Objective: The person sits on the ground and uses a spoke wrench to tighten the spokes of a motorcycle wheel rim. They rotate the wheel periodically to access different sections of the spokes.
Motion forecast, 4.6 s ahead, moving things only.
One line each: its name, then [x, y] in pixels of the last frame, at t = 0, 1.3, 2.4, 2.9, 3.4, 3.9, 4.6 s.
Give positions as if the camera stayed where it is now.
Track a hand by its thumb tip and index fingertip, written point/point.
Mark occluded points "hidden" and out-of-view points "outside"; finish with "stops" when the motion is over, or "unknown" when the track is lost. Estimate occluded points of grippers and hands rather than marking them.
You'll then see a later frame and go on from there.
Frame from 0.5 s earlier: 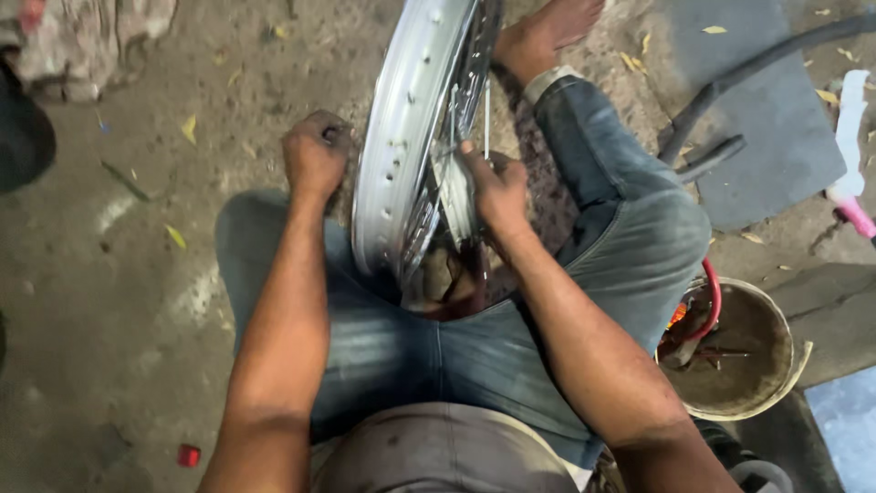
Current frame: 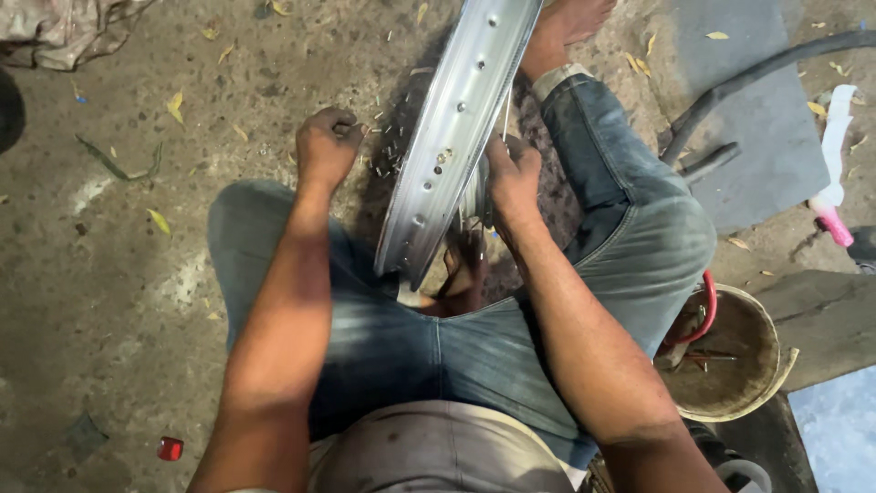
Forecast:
silver spoked motorcycle wheel rim: [452, 137] [455, 117] [464, 131] [475, 153] [494, 143] stops
left hand: [362, 125]/[354, 118] [449, 83]/[411, 107] [461, 153]/[459, 128] [483, 192]/[458, 128] [502, 174]/[507, 154] [531, 204]/[523, 189] [527, 193]/[517, 185]
right hand: [489, 132]/[476, 143] [518, 104]/[507, 135] [462, 149]/[483, 122] [467, 143]/[483, 115] [456, 162]/[472, 144] [481, 165]/[478, 151] [476, 174]/[474, 159]

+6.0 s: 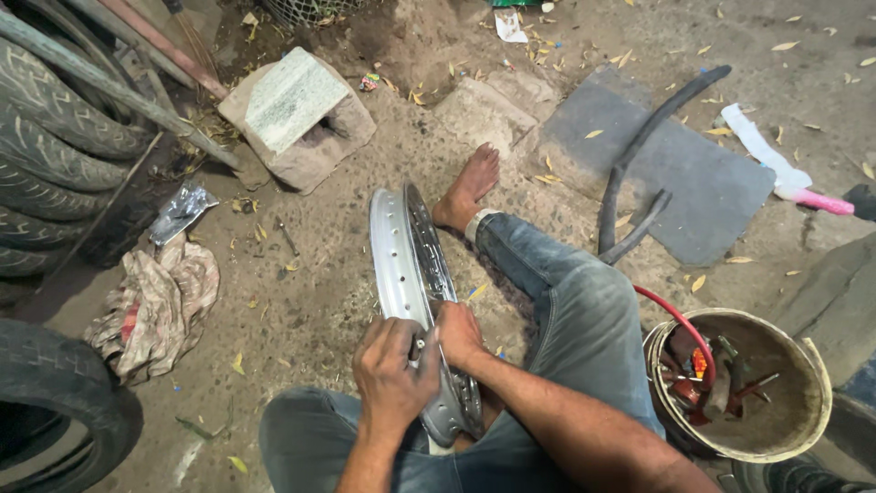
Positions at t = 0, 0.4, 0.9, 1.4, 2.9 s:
silver spoked motorcycle wheel rim: [418, 301] [418, 296] [418, 297] [418, 299] [480, 278]
left hand: [434, 325]/[419, 331] [439, 324]/[413, 336] [430, 319]/[411, 333] [434, 329]/[419, 330] [382, 334]/[379, 332]
right hand: [430, 324]/[433, 314] [430, 327]/[433, 318] [428, 325]/[435, 318] [434, 321]/[437, 320] [497, 288]/[483, 298]

